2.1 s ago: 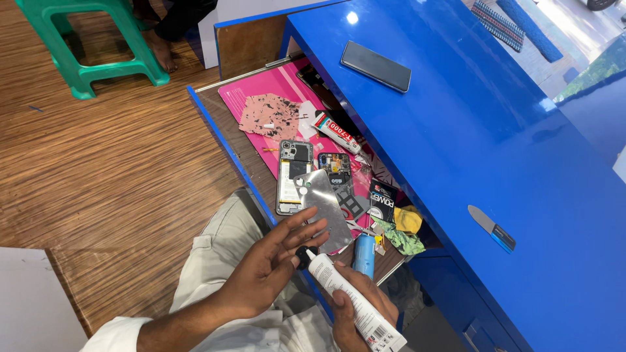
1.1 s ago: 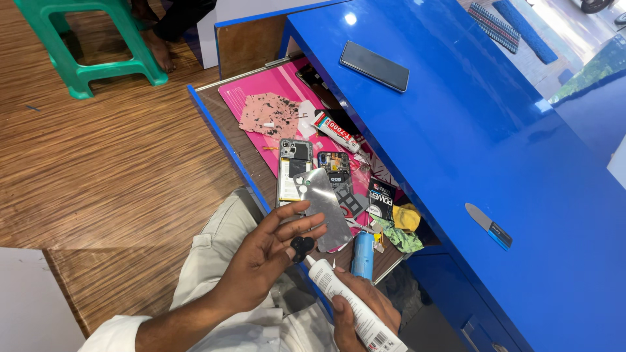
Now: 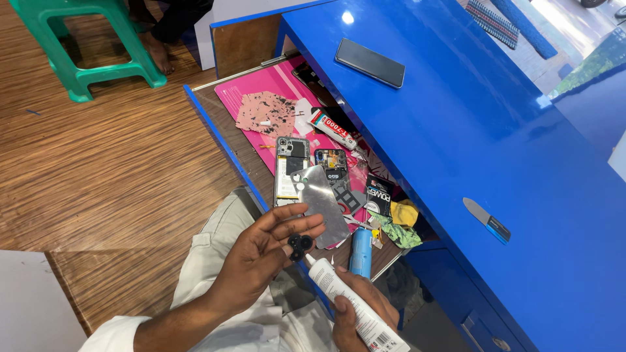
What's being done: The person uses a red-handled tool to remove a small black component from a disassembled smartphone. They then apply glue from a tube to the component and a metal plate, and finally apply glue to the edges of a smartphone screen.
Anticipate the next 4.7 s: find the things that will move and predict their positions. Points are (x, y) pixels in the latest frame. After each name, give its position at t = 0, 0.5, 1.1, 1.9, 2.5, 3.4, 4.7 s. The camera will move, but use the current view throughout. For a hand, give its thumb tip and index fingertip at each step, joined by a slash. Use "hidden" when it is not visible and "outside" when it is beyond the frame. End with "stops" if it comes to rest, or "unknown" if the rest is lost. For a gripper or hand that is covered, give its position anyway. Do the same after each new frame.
white glue tube: (356, 308) (355, 309) (366, 306) (356, 306) (349, 302) (366, 300) (372, 308)
small black camera lens cover: (299, 246) (300, 248) (300, 256) (303, 260) (303, 245) (307, 254) (307, 254)
left hand: (293, 250)/(305, 208) (291, 254)/(306, 211) (287, 263)/(308, 218) (288, 268)/(314, 220) (281, 244)/(314, 222) (295, 261)/(317, 228) (300, 262)/(317, 236)
right hand: (340, 296)/(343, 272) (339, 297)/(343, 272) (351, 292)/(353, 269) (340, 294)/(342, 270) (330, 287)/(335, 265) (354, 290)/(349, 265) (360, 298)/(348, 275)

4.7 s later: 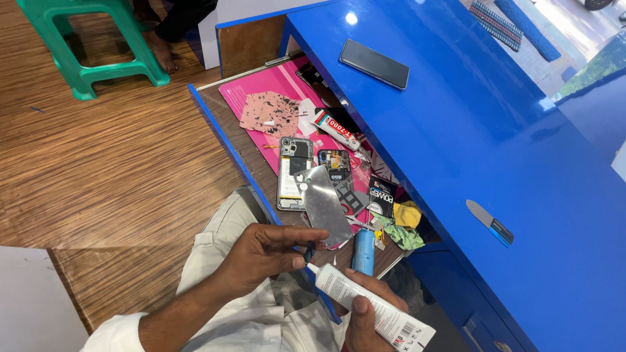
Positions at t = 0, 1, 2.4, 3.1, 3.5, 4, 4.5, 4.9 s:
white glue tube: (374, 309) (359, 314) (364, 314) (388, 316) (377, 312) (374, 316) (365, 318) (375, 316)
left hand: (303, 262)/(319, 235) (294, 244)/(309, 228) (299, 266)/(316, 241) (287, 250)/(307, 233) (286, 251)/(307, 235) (284, 248)/(305, 231) (286, 247)/(304, 230) (287, 243)/(304, 226)
right hand: (362, 298)/(350, 275) (344, 299)/(347, 277) (349, 304)/(353, 277) (377, 309)/(367, 280) (365, 302)/(361, 275) (358, 305)/(356, 279) (348, 305)/(352, 279) (371, 318)/(370, 284)

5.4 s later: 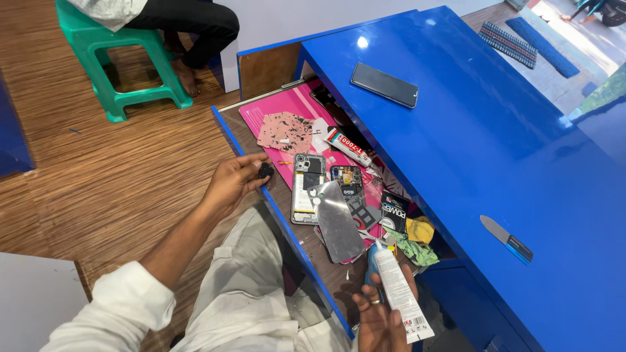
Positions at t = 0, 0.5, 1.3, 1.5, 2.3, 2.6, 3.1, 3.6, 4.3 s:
white glue tube: (401, 292) (389, 284) (387, 292) (354, 270) (317, 281) (317, 282) (316, 282) (316, 281) (308, 277)
small white glue cap: (285, 141) (285, 141) (250, 177) (260, 220) (276, 258) (276, 258) (276, 258) (275, 259) (271, 260)
left hand: (257, 162)/(267, 157) (283, 144)/(284, 134) (250, 182)/(253, 171) (258, 226)/(263, 213) (276, 267)/(282, 253) (277, 267)/(283, 253) (276, 267)/(282, 253) (274, 269)/(282, 254) (267, 265)/(275, 256)
right hand: (399, 310)/(406, 269) (405, 317)/(389, 283) (368, 302)/(397, 269) (335, 287)/(346, 252) (313, 294)/(314, 259) (315, 296)/(314, 260) (314, 296)/(313, 260) (313, 296)/(313, 260) (314, 294)/(307, 256)

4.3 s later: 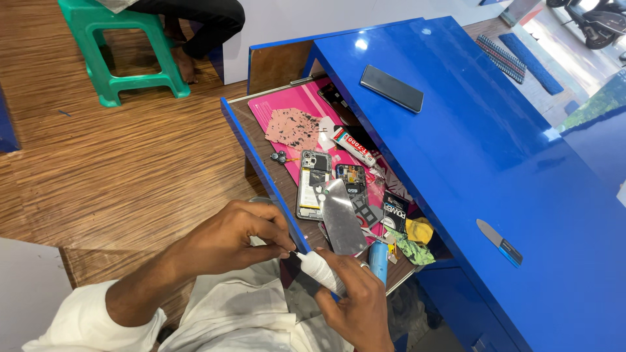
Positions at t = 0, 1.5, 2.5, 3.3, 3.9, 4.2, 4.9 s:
white glue tube: (322, 272) (313, 126) (297, 120) stops
small white glue cap: (292, 252) (297, 105) (268, 101) stops
silver phone back cover: (340, 218) (340, 218) (336, 218) (344, 221) (357, 243) (358, 244) (360, 250)
left hand: (285, 258)/(293, 249) (207, 170)/(215, 159) (251, 203)/(249, 199) (273, 221)/(269, 222) (289, 220)/(291, 190) (285, 209)/(290, 196) (273, 210)/(285, 222)
right hand: (326, 288)/(321, 252) (310, 143)/(320, 114) (325, 241)/(355, 211) (332, 250)/(367, 220) (344, 270)/(379, 240) (345, 273)/(376, 241) (396, 268)/(361, 239)

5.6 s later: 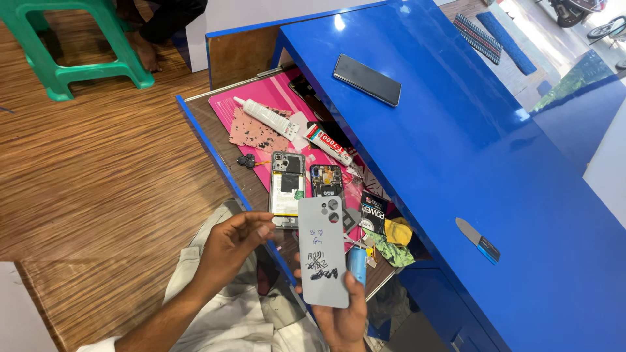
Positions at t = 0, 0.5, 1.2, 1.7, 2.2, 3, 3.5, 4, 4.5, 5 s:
silver phone back cover: (323, 251) (303, 252) (305, 259) (311, 260) (308, 260) (304, 259) (343, 209) (337, 207) (343, 209) (343, 209)
left hand: (265, 230)/(272, 222) (282, 224)/(290, 225) (282, 224)/(291, 228) (285, 234)/(288, 227) (279, 228)/(283, 231) (275, 227)/(280, 221) (210, 208)/(215, 226) (199, 206)/(212, 239) (193, 213)/(205, 248) (223, 220)/(231, 249)
right hand: (351, 271)/(320, 247) (298, 293)/(311, 260) (296, 299)/(311, 265) (299, 297)/(314, 264) (302, 294)/(310, 266) (299, 294)/(315, 262) (337, 235)/(357, 211) (326, 232)/(351, 210) (265, 208)/(301, 185) (295, 200)/(305, 192)

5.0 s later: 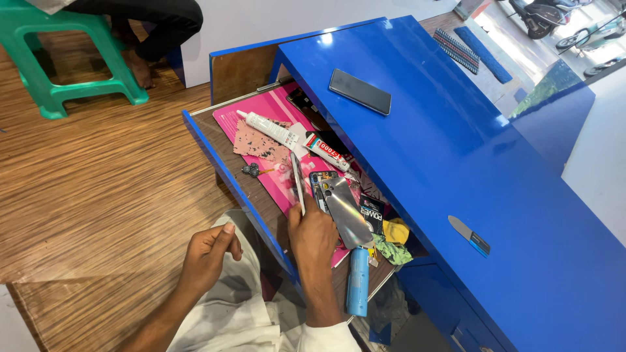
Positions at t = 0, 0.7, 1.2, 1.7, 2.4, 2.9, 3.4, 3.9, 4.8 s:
opened smartphone with white battery: (298, 188) (295, 249) (286, 282) (293, 302) (293, 309) (298, 309) (297, 312) (296, 309) (283, 342)
left hand: (229, 225)/(236, 255) (259, 218)/(310, 222) (263, 244)/(314, 264) (281, 271)/(316, 286) (278, 276)/(313, 294) (279, 273)/(309, 291) (295, 276)/(319, 308) (296, 275)/(319, 296) (283, 296)/(301, 309)
right hand: (297, 204)/(307, 197) (324, 259)/(307, 252) (337, 279)/(342, 271) (323, 275)/(327, 266) (323, 278)/(330, 271) (325, 279)/(331, 270) (337, 275)/(337, 270) (334, 276)/(335, 270) (311, 286)/(302, 287)

